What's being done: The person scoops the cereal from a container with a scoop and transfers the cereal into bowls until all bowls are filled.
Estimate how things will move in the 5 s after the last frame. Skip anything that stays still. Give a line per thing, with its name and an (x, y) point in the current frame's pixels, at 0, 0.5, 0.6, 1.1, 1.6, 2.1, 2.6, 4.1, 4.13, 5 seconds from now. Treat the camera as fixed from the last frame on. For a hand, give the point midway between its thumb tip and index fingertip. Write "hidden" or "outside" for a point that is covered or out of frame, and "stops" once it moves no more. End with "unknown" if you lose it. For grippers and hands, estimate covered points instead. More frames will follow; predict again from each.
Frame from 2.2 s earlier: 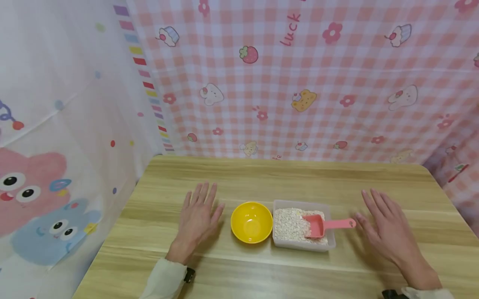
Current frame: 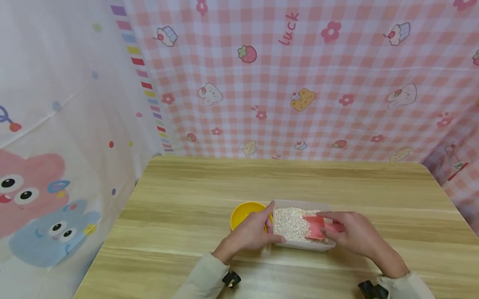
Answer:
left hand: (277, 216) (277, 216) (277, 216) (276, 216) (276, 216) (276, 216) (275, 216) (244, 213) (244, 214) (246, 216)

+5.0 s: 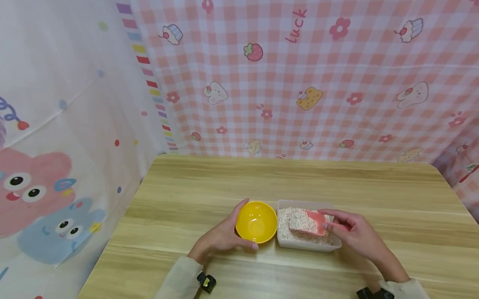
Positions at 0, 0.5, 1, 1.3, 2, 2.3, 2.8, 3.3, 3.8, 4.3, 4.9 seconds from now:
pink plastic scoop: (320, 223) (322, 220) (319, 210) (311, 206) (292, 203) (287, 204) (284, 207) (281, 209) (280, 211) (278, 212) (284, 209)
right hand: (317, 216) (318, 212) (316, 204) (309, 199) (288, 196) (284, 199) (279, 202) (277, 203) (275, 205) (273, 208) (280, 204)

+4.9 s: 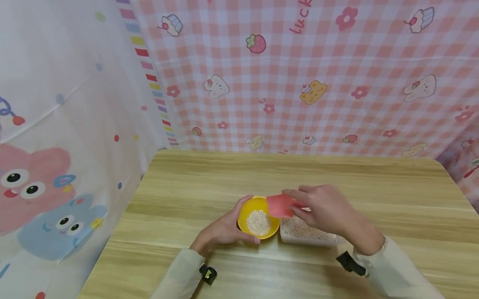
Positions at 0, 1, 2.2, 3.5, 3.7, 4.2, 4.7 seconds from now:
pink plastic scoop: (287, 206) (333, 213) (328, 217) (327, 227) (322, 227) (316, 226) (318, 226)
left hand: (254, 213) (255, 213) (285, 213) stops
right hand: (283, 201) (328, 208) (322, 210) (318, 218) (314, 218) stops

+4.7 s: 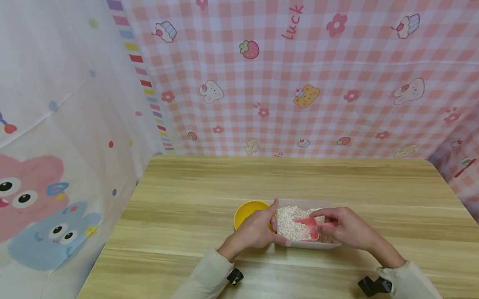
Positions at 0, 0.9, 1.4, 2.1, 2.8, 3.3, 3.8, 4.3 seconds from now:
pink plastic scoop: (314, 228) (317, 223) (317, 223) (317, 223) (319, 221) (319, 216) (307, 207) (292, 204)
left hand: (280, 215) (281, 215) (281, 215) (253, 206) (250, 216) stops
right hand: (308, 220) (311, 216) (311, 215) (311, 215) (313, 214) (314, 209) (304, 200) (289, 198)

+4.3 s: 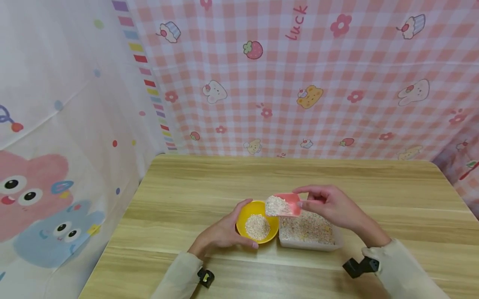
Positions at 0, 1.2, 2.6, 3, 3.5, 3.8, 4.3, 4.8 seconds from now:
pink plastic scoop: (295, 204) (280, 207) (276, 211) (276, 211) (277, 214) (278, 213) (284, 211) (301, 207)
right hand: (291, 199) (273, 201) (270, 204) (270, 206) (272, 209) (273, 209) (280, 205) (297, 204)

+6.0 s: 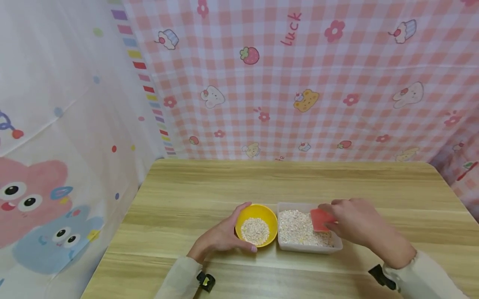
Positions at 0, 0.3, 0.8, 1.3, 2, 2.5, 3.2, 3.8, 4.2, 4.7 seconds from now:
pink plastic scoop: (328, 219) (326, 220) (324, 221) (323, 221) (321, 225) (319, 229) (318, 230) (319, 229) (318, 226) (318, 224)
left hand: (252, 219) (252, 219) (258, 211) (275, 216) (282, 218) stops
right hand: (317, 216) (315, 216) (315, 217) (313, 216) (312, 218) (311, 222) (309, 223) (311, 222) (311, 218) (311, 217)

